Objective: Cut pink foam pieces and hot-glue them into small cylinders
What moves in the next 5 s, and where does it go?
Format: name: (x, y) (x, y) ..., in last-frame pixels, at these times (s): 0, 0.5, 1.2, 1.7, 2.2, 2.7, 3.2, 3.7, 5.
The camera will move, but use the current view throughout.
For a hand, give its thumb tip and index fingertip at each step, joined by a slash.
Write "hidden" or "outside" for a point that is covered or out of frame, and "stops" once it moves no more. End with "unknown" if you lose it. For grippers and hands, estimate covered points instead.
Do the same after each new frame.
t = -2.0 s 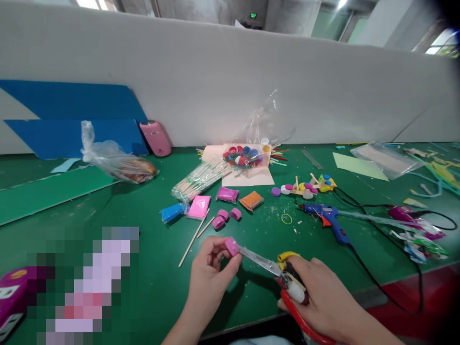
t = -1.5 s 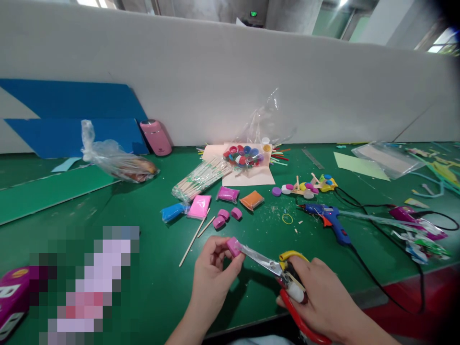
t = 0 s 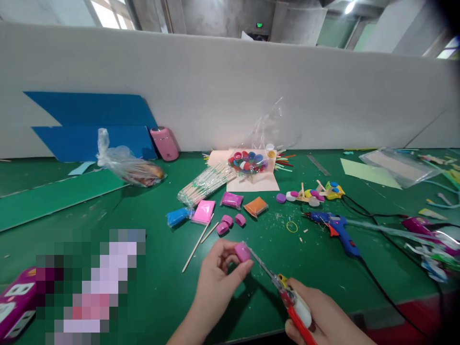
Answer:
red and yellow handled scissors: (283, 291) (290, 296) (289, 297) (284, 297) (284, 304) (283, 301) (283, 303) (284, 302) (279, 302)
left hand: (253, 264)/(245, 255) (248, 264)/(240, 253) (247, 266)/(241, 253) (245, 267)/(238, 253) (246, 267)/(239, 255) (243, 267)/(238, 254) (243, 269)/(239, 251) (246, 264)/(241, 250) (244, 263)/(241, 244)
right hand: (284, 325)/(291, 317) (292, 321)/(292, 301) (288, 323)/(294, 304) (285, 326)/(288, 308) (287, 336)/(292, 321) (288, 334)/(290, 319) (285, 338)/(283, 317) (290, 336)/(287, 319) (274, 333)/(276, 318)

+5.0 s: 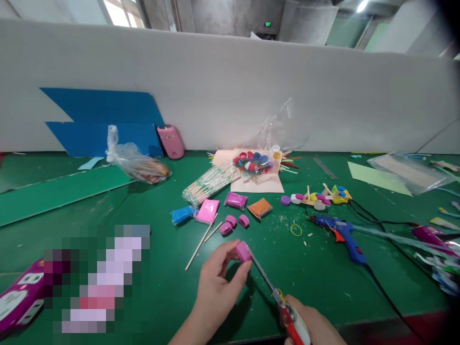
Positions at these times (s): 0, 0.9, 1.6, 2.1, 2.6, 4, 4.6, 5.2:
right hand: (276, 336)/(278, 321) outside/(278, 324) (277, 337)/(277, 306) (276, 338)/(276, 314) outside/(276, 323) (278, 343)/(276, 324) (275, 342)/(275, 327) outside/(277, 329)

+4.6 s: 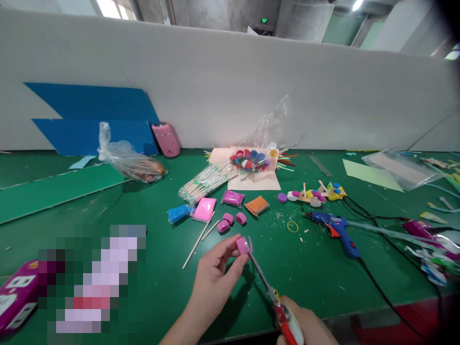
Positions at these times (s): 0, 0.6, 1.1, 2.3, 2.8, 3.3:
pink plastic bottle cap: (242, 246) (243, 247) (246, 245) (239, 240) (234, 241) (238, 239)
red and yellow handled scissors: (277, 304) (276, 304) hidden (269, 296) (266, 292) (270, 291)
left hand: (246, 256)/(242, 239) (244, 257)/(242, 240) (247, 257)/(243, 237) (239, 252)/(239, 232) (236, 251)/(236, 231) (240, 248)/(240, 230)

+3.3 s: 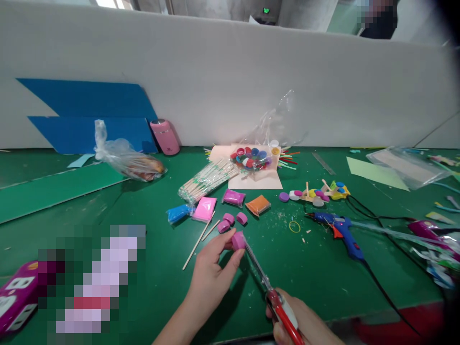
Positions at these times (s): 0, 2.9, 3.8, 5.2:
red and yellow handled scissors: (272, 293) hidden (281, 293) (283, 290)
left hand: (241, 251)/(241, 232) (244, 255)/(240, 235) (244, 263)/(238, 241) (241, 262)/(233, 239)

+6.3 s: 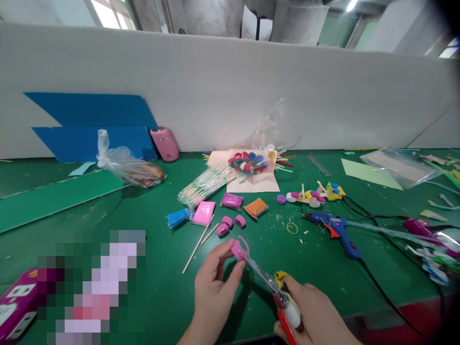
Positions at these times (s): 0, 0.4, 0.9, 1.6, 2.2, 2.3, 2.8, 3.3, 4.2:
pink plastic bottle cap: (238, 250) (239, 251) (239, 251) (241, 252) (241, 253) (242, 254) (243, 251) (246, 255) (247, 255)
left hand: (240, 265)/(234, 243) (240, 266)/(235, 245) (242, 261)/(238, 245) (243, 264)/(240, 246) (241, 266)/(240, 247) (241, 266)/(240, 248) (243, 268)/(239, 245) (246, 268)/(245, 245) (247, 270)/(244, 246)
right hand: (284, 319)/(284, 306) (282, 321)/(283, 305) (284, 320)/(284, 304) (288, 323)/(286, 308) (288, 327)/(285, 311) (288, 328)/(284, 310) (288, 324)/(287, 308) stops

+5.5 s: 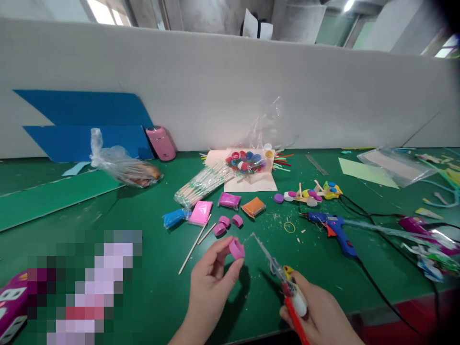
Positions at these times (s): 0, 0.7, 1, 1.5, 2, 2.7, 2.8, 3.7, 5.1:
pink plastic bottle cap: (236, 249) (238, 252) (241, 254) (240, 254) (241, 255) (239, 254) (239, 254) (239, 254) (243, 260)
red and yellow handled scissors: (285, 283) (288, 282) (285, 290) (283, 294) (282, 293) (281, 291) (281, 291) (280, 295) (280, 258)
left hand: (240, 262)/(234, 241) (233, 253)/(238, 244) (244, 260)/(238, 244) (242, 268)/(237, 249) (243, 269)/(238, 250) (242, 269)/(237, 249) (242, 268)/(236, 249) (241, 268)/(237, 249) (247, 267)/(243, 254)
right hand: (284, 310)/(288, 300) (287, 308)/(291, 293) (288, 320)/(288, 299) (286, 322)/(287, 301) (283, 321)/(286, 300) (282, 320)/(288, 301) (282, 318)/(288, 301) (281, 320)/(283, 303) (271, 281)/(280, 277)

